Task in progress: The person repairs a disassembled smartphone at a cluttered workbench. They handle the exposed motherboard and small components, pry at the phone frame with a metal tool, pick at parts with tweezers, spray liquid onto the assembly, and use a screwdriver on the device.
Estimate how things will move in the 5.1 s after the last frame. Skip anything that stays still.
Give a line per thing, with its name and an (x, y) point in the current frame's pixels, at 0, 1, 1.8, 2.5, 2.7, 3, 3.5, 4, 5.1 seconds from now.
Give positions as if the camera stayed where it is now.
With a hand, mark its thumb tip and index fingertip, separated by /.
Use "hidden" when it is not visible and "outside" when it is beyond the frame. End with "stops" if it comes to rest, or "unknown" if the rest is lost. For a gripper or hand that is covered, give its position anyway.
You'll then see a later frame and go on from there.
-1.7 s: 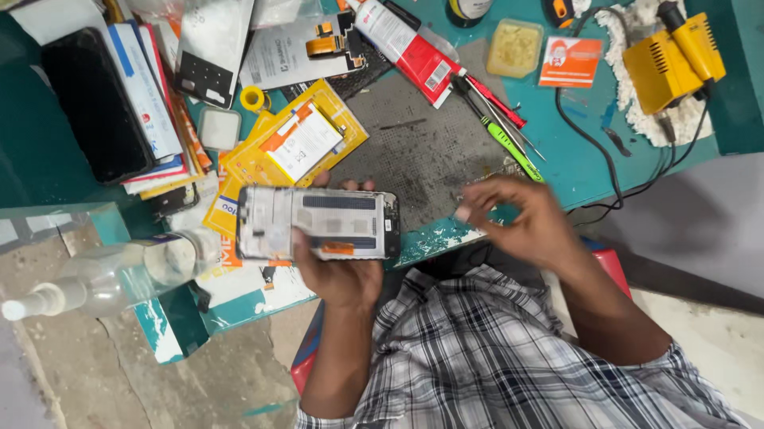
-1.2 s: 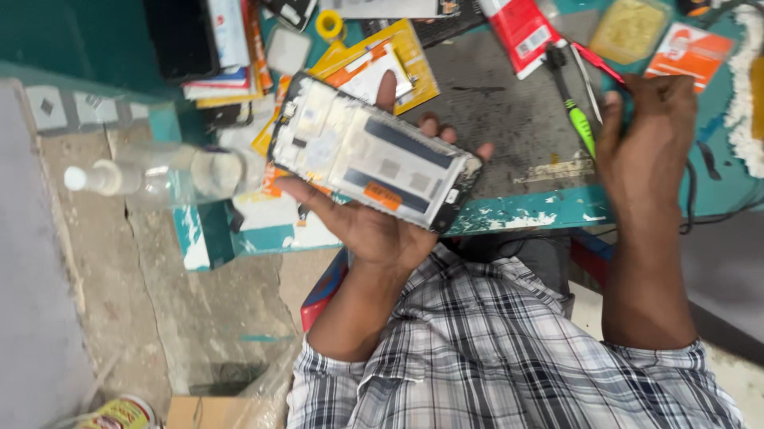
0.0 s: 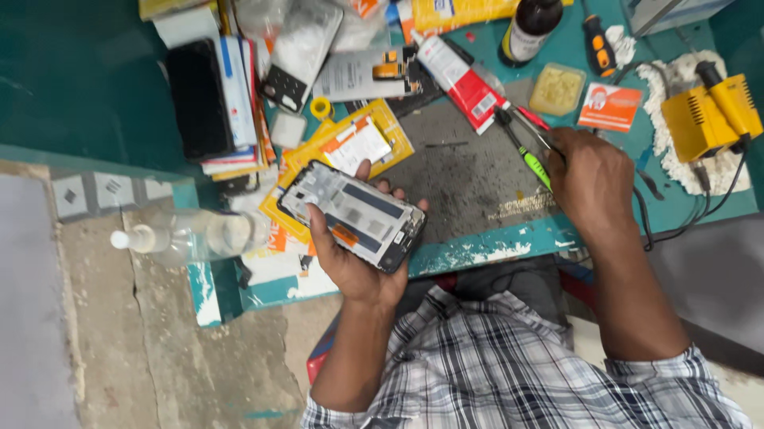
disassembled smartphone frame: (351, 216) (364, 202) (368, 206) (375, 204) (388, 204) (377, 204) (375, 204) (386, 203) (372, 188)
long metal tweezers: (541, 136) (507, 261) (496, 293) (487, 301) (483, 299) (513, 299) (490, 301) (476, 303) (436, 258)
small black phone speaker module: (398, 251) (420, 267) (419, 268) (419, 263) (422, 264) (422, 264) (423, 268) (423, 264) (423, 253)
left hand: (305, 210)/(366, 166) (300, 219)/(383, 154) (304, 217)/(388, 159) (307, 210)/(392, 158) (319, 206)/(406, 158) (308, 211)/(396, 157) (306, 215)/(397, 158) (315, 210)/(407, 161) (326, 210)/(398, 151)
right hand: (549, 156)/(552, 138) (505, 246)/(558, 226) (502, 267)/(544, 263) (490, 274)/(535, 277) (484, 288)/(517, 281) (506, 265)/(560, 269) (496, 277)/(540, 276) (480, 286)/(513, 279) (441, 262)/(428, 226)

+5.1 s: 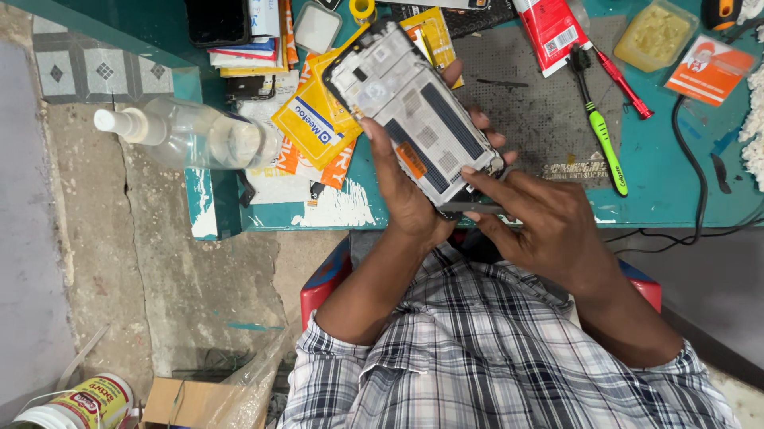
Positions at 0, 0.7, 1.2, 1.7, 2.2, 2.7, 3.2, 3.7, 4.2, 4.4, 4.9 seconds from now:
disassembled smartphone frame: (414, 117) (450, 122) (431, 123) (428, 118) (382, 153) (362, 172) (358, 166) (353, 155) (367, 130) (367, 126) (371, 143)
long metal tweezers: (507, 212) (505, 220) (478, 219) (522, 205) (558, 194) (550, 124) (550, 124) (550, 124) (550, 124) (534, 87) (686, 70)
small black phone speaker module: (457, 203) (456, 213) (446, 204) hidden hidden hidden hidden hidden (518, 129) hidden hidden
left hand: (358, 133)/(452, 77) (391, 105)/(499, 97) (381, 104)/(457, 81) (373, 99)/(464, 82) (314, 148)/(414, 123) (292, 179)/(401, 136) (289, 172)/(398, 127) (280, 156)/(386, 107) (296, 138)/(405, 80) (295, 134)/(414, 92) (419, 172)/(408, 92)
right hand: (472, 217)/(468, 174) (496, 225)/(480, 195) (480, 201)/(468, 186) (491, 182)/(485, 163) (547, 186)/(551, 188) (514, 188)/(518, 177) (454, 245)/(448, 235) (450, 247)/(448, 237) (495, 126)/(501, 94) (551, 112)/(544, 86) (664, 84)/(694, 46)

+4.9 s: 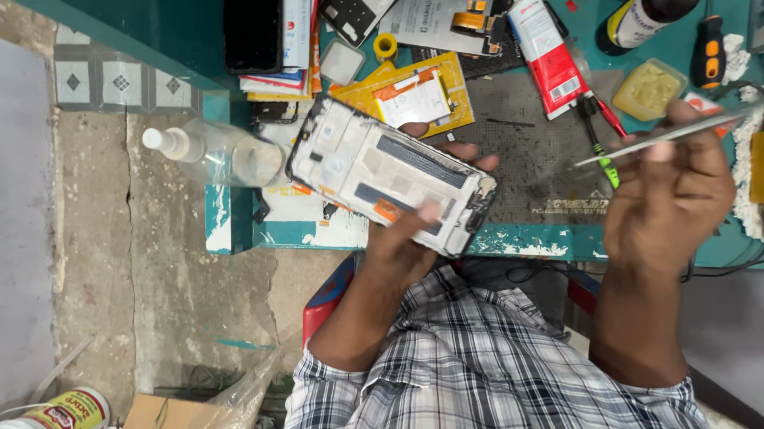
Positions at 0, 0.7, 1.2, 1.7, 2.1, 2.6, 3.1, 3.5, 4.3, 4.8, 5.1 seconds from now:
disassembled smartphone frame: (392, 176) (426, 208) (427, 212) (423, 203) (426, 202) (425, 200) (425, 196) (426, 197) (430, 199) (433, 203) (410, 201)
long metal tweezers: (674, 133) (692, 212) (688, 224) (691, 229) (669, 200) (639, 186) (605, 171) (608, 174) (610, 199) (597, 202) (609, 194)
left hand: (436, 206)/(427, 132) (503, 264)/(457, 164) (501, 266)/(461, 166) (494, 255)/(456, 154) (498, 253)/(459, 156) (491, 250)/(457, 151) (491, 250)/(460, 152) (493, 250)/(461, 161) (498, 253)/(466, 164) (501, 254)/(474, 170) (489, 239)/(444, 163)
right hand: (655, 139)/(681, 107) (622, 218)/(663, 190) (611, 223)/(646, 208) (595, 222)/(636, 205) (591, 209)/(617, 191) (582, 199)/(597, 180) (571, 185)/(570, 166) (572, 183)/(571, 167) (579, 187)/(583, 183) (571, 185)/(568, 188) (601, 181)/(591, 174)

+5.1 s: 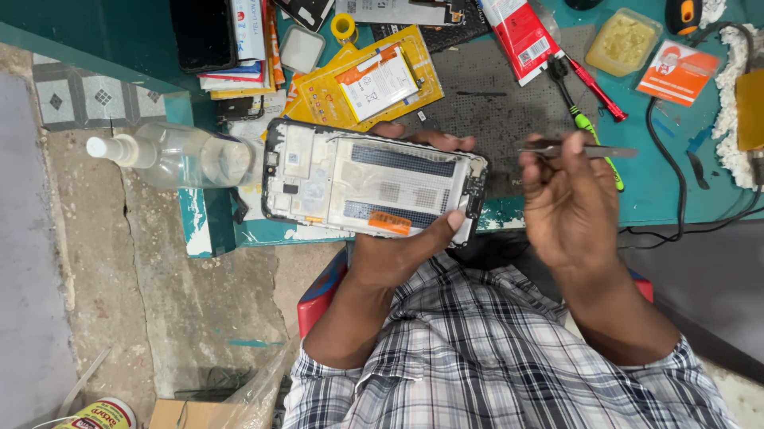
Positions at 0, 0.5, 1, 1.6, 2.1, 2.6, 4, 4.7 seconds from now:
disassembled smartphone frame: (374, 181) (354, 216) (351, 238) (357, 233) (360, 229) (366, 220) (361, 202) (375, 221)
long metal tweezers: (575, 151) (574, 288) (555, 290) (532, 283) (528, 280) (558, 261) (622, 206) (635, 168)
left hand: (460, 214)/(404, 137) (449, 281)/(345, 161) (468, 316)/(351, 188) (459, 315)/(351, 188) (460, 301)/(352, 185) (459, 298)/(356, 177) (434, 212)/(382, 152) (459, 219)/(409, 176)
right hand: (579, 141)/(569, 135) (510, 263)/(531, 243) (492, 256)/(519, 245) (477, 250)/(501, 243) (479, 247)/(497, 243) (498, 231)/(523, 225) (596, 196)/(648, 172) (580, 167)/(614, 151)

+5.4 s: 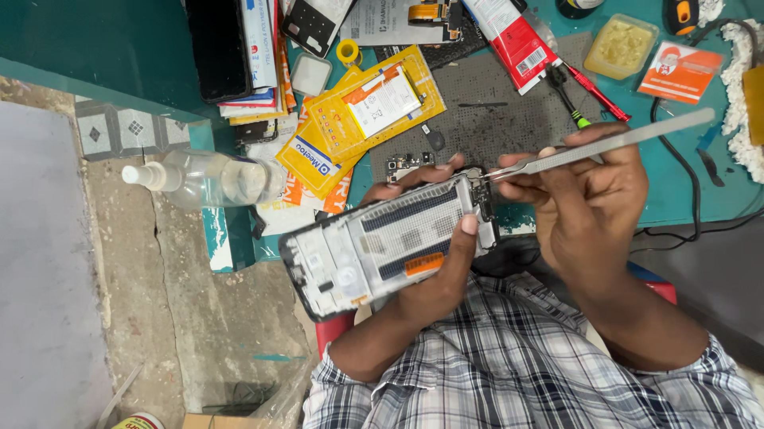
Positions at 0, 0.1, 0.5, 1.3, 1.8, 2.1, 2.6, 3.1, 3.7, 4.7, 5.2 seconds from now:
disassembled smartphone frame: (388, 243) (387, 241) (391, 225) (382, 233) (387, 241) (394, 246) (403, 222) (403, 212) (393, 222) (416, 193) (418, 190)
long metal tweezers: (599, 145) (591, 141) (610, 144) (659, 184) (645, 197) (642, 212) (618, 117) (591, 117) (653, 119) (625, 187) (620, 183)
left hand: (479, 213)/(416, 177) (474, 215)/(411, 185) (472, 223)/(412, 180) (466, 240)/(409, 193) (475, 247)/(423, 198) (481, 245)/(435, 204) (485, 247)/(445, 189) (481, 237)/(442, 177) (470, 235)/(419, 178) (375, 209)/(462, 152) (373, 203)/(463, 155)
right hand: (553, 154)/(573, 137) (553, 154)/(568, 130) (588, 151)/(595, 137) (607, 177)/(653, 136) (593, 196)/(635, 142) (577, 206)/(607, 177) (571, 182)/(556, 135) (564, 171)/(545, 129) (618, 138)/(656, 97) (552, 240)/(581, 170) (548, 241)/(571, 183)

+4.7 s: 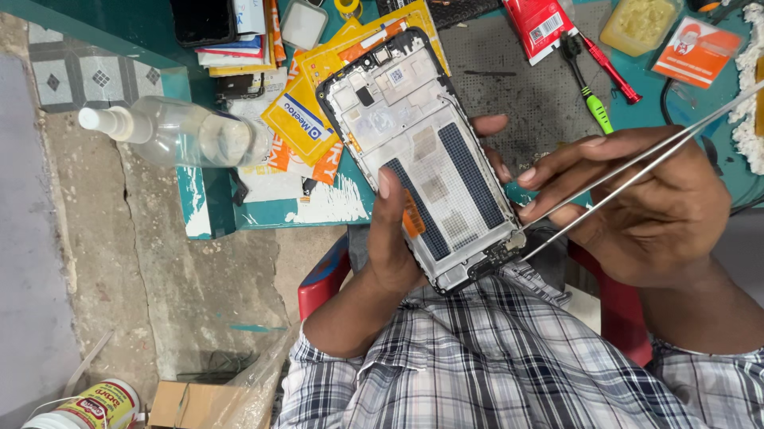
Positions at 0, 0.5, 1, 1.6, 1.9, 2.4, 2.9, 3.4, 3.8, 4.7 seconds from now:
disassembled smartphone frame: (420, 161) (421, 159) (422, 155) (416, 150) (416, 148) (420, 146) (418, 149) (415, 148) (426, 152) (399, 126)
long metal tweezers: (645, 167) (641, 162) (635, 153) (624, 141) (632, 158) (590, 145) (636, 160) (631, 201) (605, 142) (618, 69)
left hand: (377, 175)/(470, 120) (374, 168)/(472, 124) (368, 157)/(469, 120) (353, 153)/(462, 118) (349, 153)/(457, 110) (359, 148)/(467, 117) (346, 156)/(453, 104) (346, 159)/(453, 107) (358, 156)/(463, 119) (341, 119)/(424, 75)
right hand: (558, 220)/(600, 146) (554, 221)/(588, 159) (546, 212)/(576, 167) (542, 200)/(565, 163) (548, 206)/(576, 166) (533, 201)/(538, 163) (571, 197)/(604, 159) (559, 212)/(602, 186) (546, 202)/(550, 159) (564, 129)/(570, 98)

